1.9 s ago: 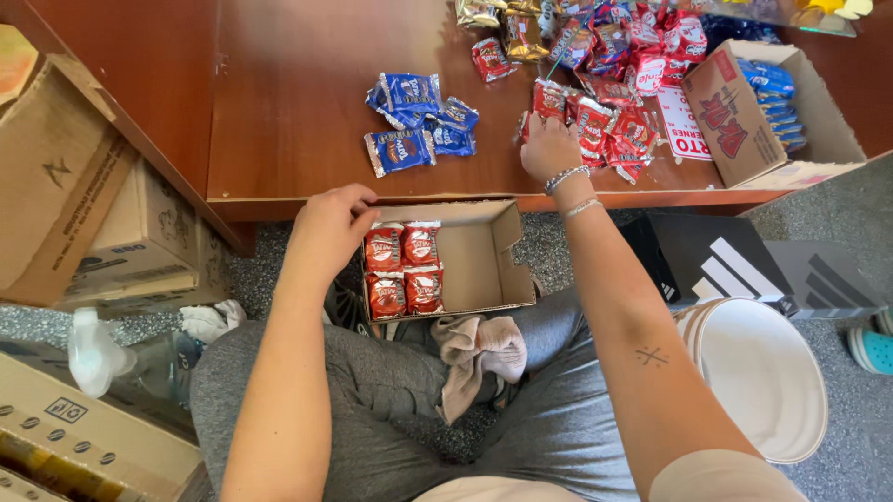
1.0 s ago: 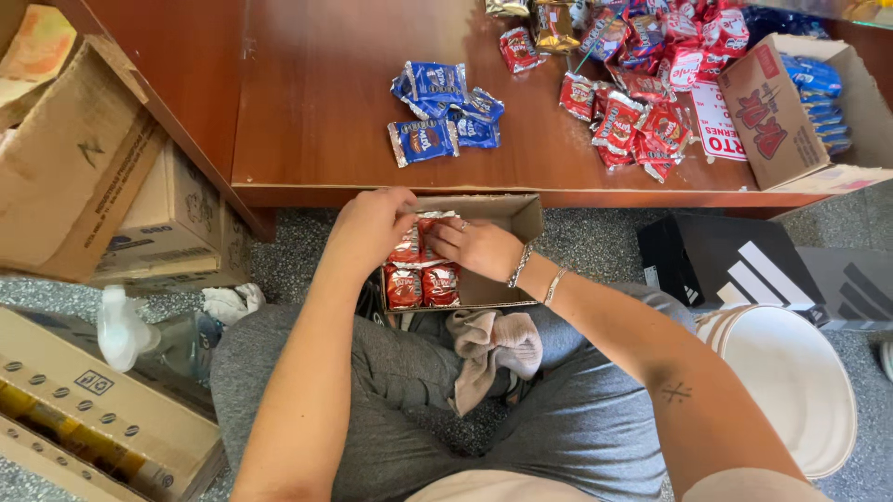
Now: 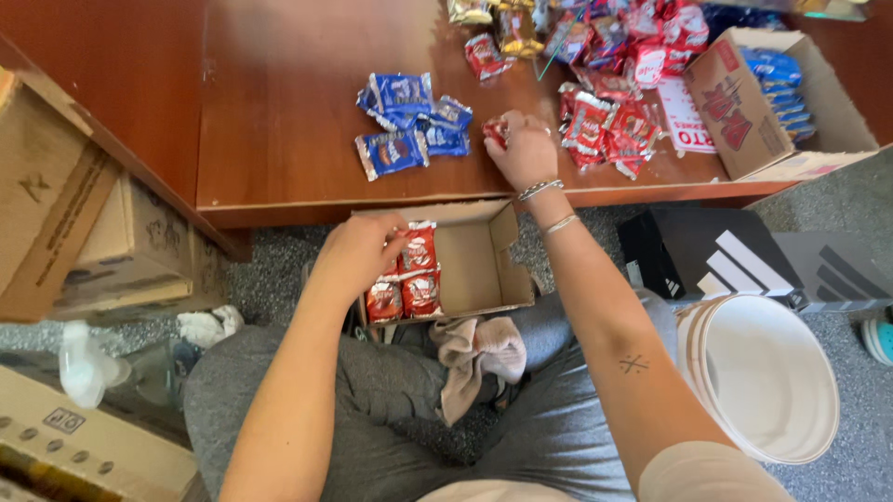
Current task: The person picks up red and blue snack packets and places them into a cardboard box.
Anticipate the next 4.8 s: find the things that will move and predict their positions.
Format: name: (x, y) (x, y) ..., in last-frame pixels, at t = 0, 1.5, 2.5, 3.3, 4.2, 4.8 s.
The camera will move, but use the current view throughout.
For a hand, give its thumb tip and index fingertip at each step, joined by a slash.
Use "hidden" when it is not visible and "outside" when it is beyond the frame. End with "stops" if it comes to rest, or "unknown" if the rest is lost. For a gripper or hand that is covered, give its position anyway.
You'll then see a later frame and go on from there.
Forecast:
red snack packet: (500, 131) (417, 249) hidden hidden hidden hidden
red snack packet: (589, 123) hidden (443, 268) (414, 252) (414, 252) hidden
red snack packet: hidden hidden (579, 109) (579, 109) (478, 234) (404, 249)
left hand: (402, 241)/(406, 232) (388, 230)/(390, 220) (423, 267)/(414, 251) (395, 253)/(384, 244) (396, 257)/(390, 243) (367, 239)/(364, 222)
right hand: (486, 141)/(507, 123) (566, 129)/(597, 115) (455, 273)/(466, 255) (496, 120)/(514, 119) (496, 258)/(507, 246) (408, 276)/(402, 245)

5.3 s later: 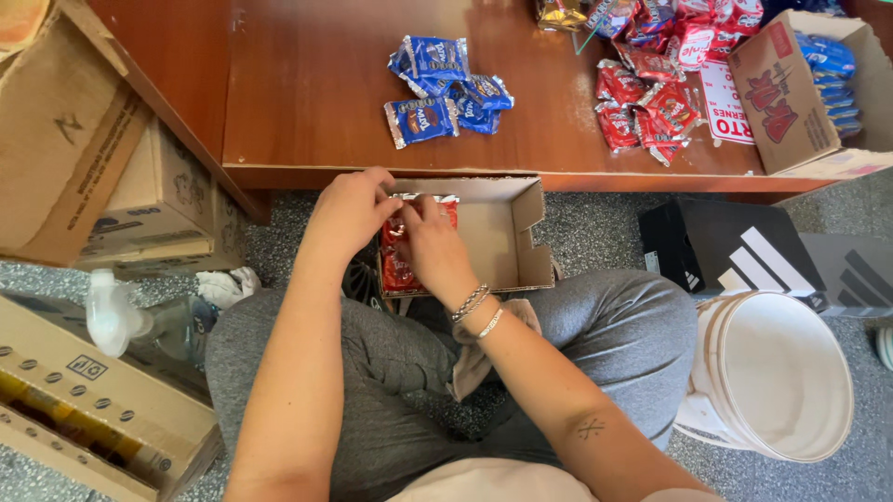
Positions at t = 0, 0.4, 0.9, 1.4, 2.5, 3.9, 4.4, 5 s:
red snack packet: (670, 106) (670, 106) (647, 102) (447, 204) (397, 216) (405, 222) stops
red snack packet: hidden hidden hidden (662, 128) (662, 128) (404, 269) stops
left hand: (396, 203)/(391, 187) (395, 205)/(394, 191) (401, 203)/(398, 189) (458, 196)/(449, 186) (439, 219)/(444, 203) (405, 191)/(408, 180) (407, 199)/(410, 188) (408, 200)/(409, 191)
right hand: (403, 248)/(403, 214) (456, 187)/(461, 178) (645, 130)/(663, 86) (468, 200)/(458, 200) (500, 175)/(501, 186) (408, 266)/(409, 245) (406, 261)/(402, 254) (591, 137)/(619, 123)

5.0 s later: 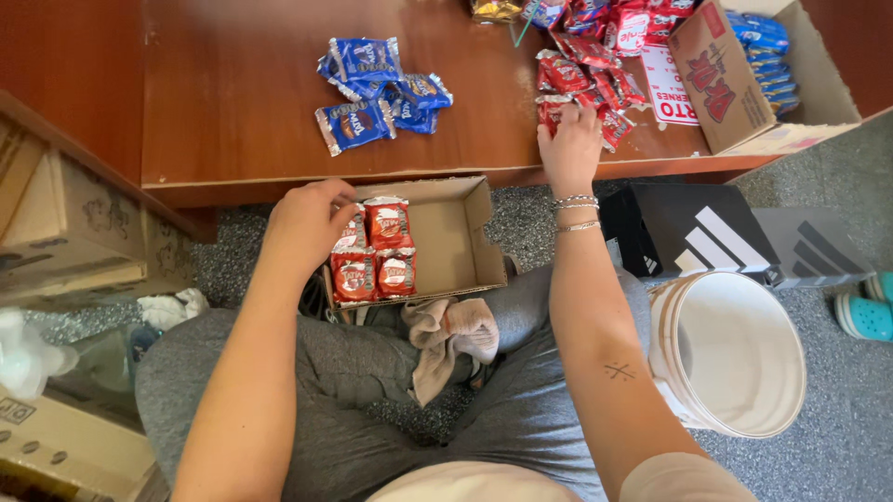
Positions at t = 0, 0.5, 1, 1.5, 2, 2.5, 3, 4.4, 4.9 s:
red snack packet: (555, 114) (387, 257) (391, 269) stops
red snack packet: (614, 128) (614, 128) (614, 128) (616, 123) (519, 148) (400, 203) (448, 181) (391, 218) (391, 218)
red snack packet: (562, 72) (562, 72) (562, 72) (562, 72) (562, 72) (562, 72) (562, 72) (571, 73) (492, 139)
left hand: (350, 208)/(352, 199) (348, 206)/(351, 196) (354, 213)/(357, 199) (359, 215)/(360, 202) (392, 213)/(393, 210) (404, 217)/(394, 189) (371, 196)/(368, 178) (342, 188)/(348, 179) (353, 191)/(358, 180)
right hand: (540, 131)/(565, 114) (375, 279)/(396, 244) (390, 265)/(415, 240) (595, 135)/(632, 127) (536, 158)/(542, 93) (405, 220)/(415, 194) (447, 190)/(451, 175) (547, 98)/(570, 64) (514, 149)/(513, 134)

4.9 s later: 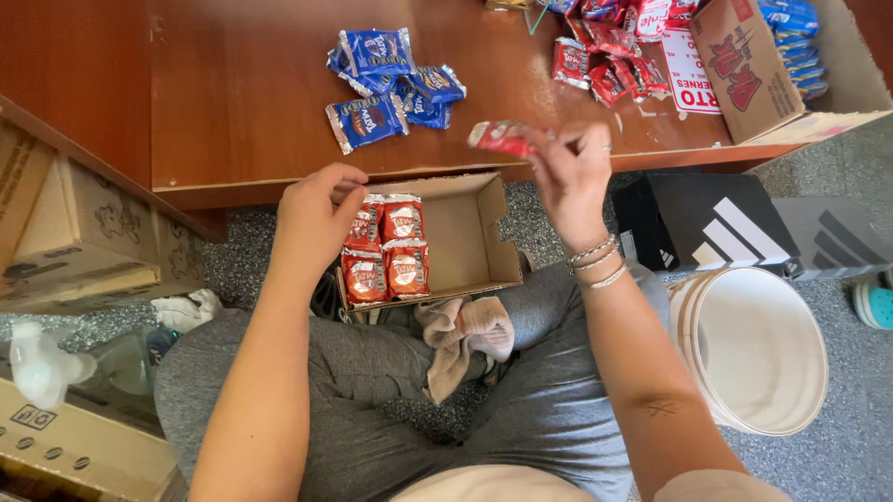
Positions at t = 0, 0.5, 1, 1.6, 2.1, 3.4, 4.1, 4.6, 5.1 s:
red snack packet: (505, 139) (437, 222) (438, 235) (433, 222) stops
red snack packet: (571, 63) (571, 63) (571, 63) (571, 63) (571, 63) (571, 63) (571, 63) (535, 126) (484, 210)
left hand: (360, 193)/(365, 182) (436, 232)/(425, 201) (381, 218)/(384, 200) (378, 213)/(384, 197) (349, 205)/(353, 193) (355, 207)/(362, 196) (360, 200)/(367, 192) (369, 195)/(375, 188) (373, 197)/(378, 190)
right hand: (527, 147)/(526, 132) (465, 211)/(460, 184) (442, 221)/(436, 222) (431, 226)/(432, 219) (386, 227)/(382, 237) (462, 272)/(469, 258) (563, 93)/(571, 79) (519, 116)/(551, 109) (471, 204)/(472, 168)

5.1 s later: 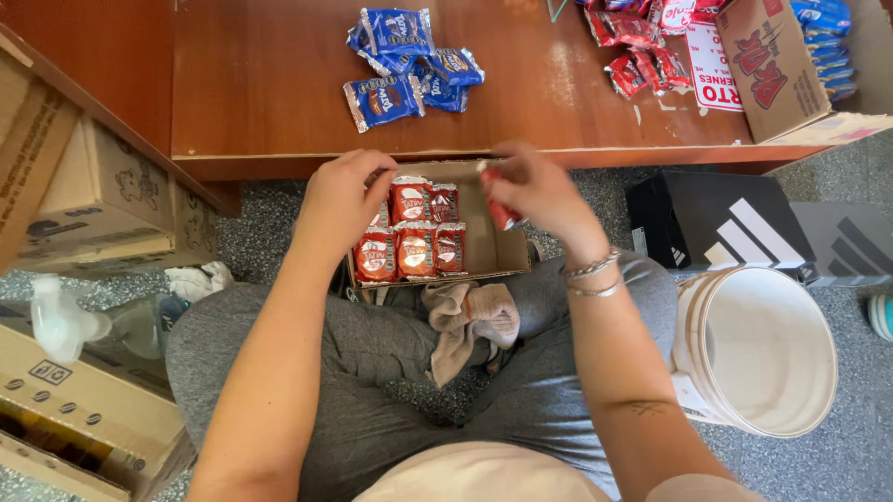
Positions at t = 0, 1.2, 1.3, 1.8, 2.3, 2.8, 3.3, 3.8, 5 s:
red snack packet: (500, 195) (451, 201) stops
red snack packet: (625, 75) (625, 75) (625, 75) (625, 62) (406, 193) (445, 241) (472, 222) (449, 250) hidden
left hand: (390, 177)/(395, 170) (402, 190)/(409, 182) (403, 191)/(409, 183) (417, 201)/(425, 196) (416, 176)/(418, 192) (440, 196)/(459, 191) (431, 200)/(429, 163) (428, 204)/(430, 178) (452, 239)/(453, 230)
right hand: (486, 189)/(489, 154) (581, 92)/(615, 61) (579, 102)/(602, 77) (606, 77)/(611, 79) (435, 220)/(441, 203) (465, 206)/(463, 189) (482, 221)/(484, 202) (462, 241)/(467, 226) (459, 216)/(466, 218)

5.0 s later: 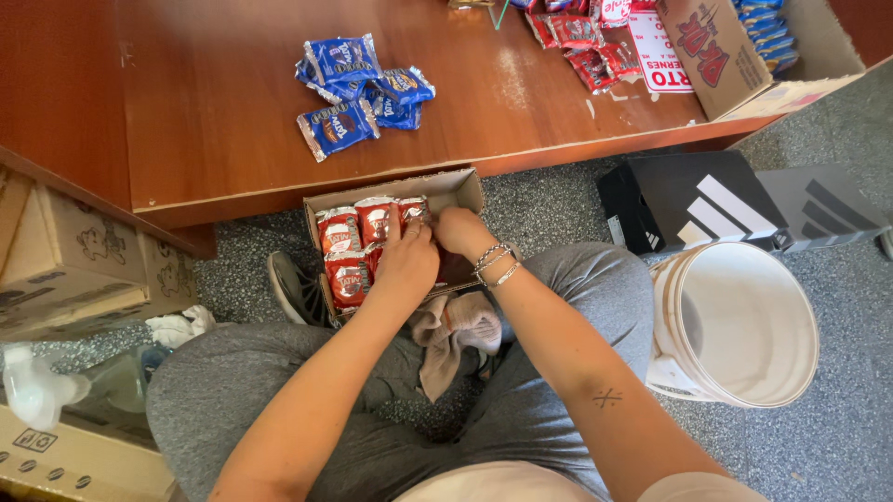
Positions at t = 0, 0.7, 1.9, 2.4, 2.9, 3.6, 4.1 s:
red snack packet: (619, 59) (612, 55) (437, 229) (417, 219) stops
red snack packet: (592, 70) (592, 70) (592, 70) (592, 70) (592, 70) (556, 77) (417, 206)
left hand: (426, 252)/(428, 242) (426, 258)/(430, 229) (416, 215)/(403, 194) (407, 244)/(411, 240) (419, 261)/(423, 266) (447, 255)/(454, 248) (413, 210)/(403, 187)
right hand: (434, 228)/(442, 228) (588, 63)/(619, 56) (445, 215)/(445, 206) (425, 218)/(440, 215) (421, 242)/(431, 235) (547, 98)/(579, 57) (413, 230)/(420, 175)

